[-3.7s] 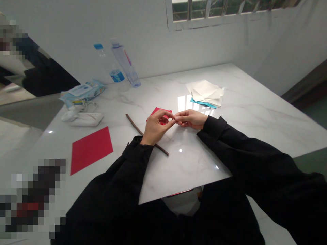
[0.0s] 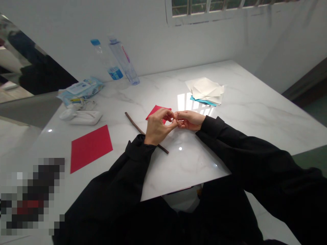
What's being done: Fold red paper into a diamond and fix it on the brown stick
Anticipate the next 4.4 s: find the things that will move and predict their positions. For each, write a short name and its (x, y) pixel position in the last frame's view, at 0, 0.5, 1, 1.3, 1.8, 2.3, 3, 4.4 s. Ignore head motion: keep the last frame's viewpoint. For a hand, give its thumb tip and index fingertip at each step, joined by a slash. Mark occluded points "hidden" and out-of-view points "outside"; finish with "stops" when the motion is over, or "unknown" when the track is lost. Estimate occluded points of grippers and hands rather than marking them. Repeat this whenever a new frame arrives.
small piece of clear tape: (175, 119) (173, 114) (170, 111) (169, 111) (172, 115) (179, 118) (181, 118) (177, 116)
left hand: (177, 119)/(175, 119) (174, 116)/(172, 116) (171, 112)/(169, 113) (170, 112)/(169, 113) (172, 117)/(173, 117) (167, 116)/(170, 116) (169, 119)/(173, 119) (170, 121)/(174, 120)
right hand: (172, 118)/(175, 118) (172, 115)/(173, 115) (171, 112)/(171, 113) (170, 113)/(171, 113) (173, 118)/(172, 117) (181, 118)/(180, 118) (184, 116)/(182, 117) (179, 113)/(178, 112)

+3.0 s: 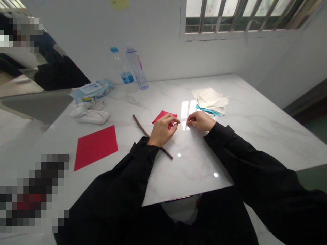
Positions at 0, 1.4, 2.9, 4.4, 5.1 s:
small piece of clear tape: (186, 125) (182, 122) (177, 118) (176, 125) (177, 125)
right hand: (189, 123)/(188, 124) (186, 120)/(184, 118) (177, 119)/(177, 119) (179, 126)/(178, 127) (178, 125)/(179, 126)

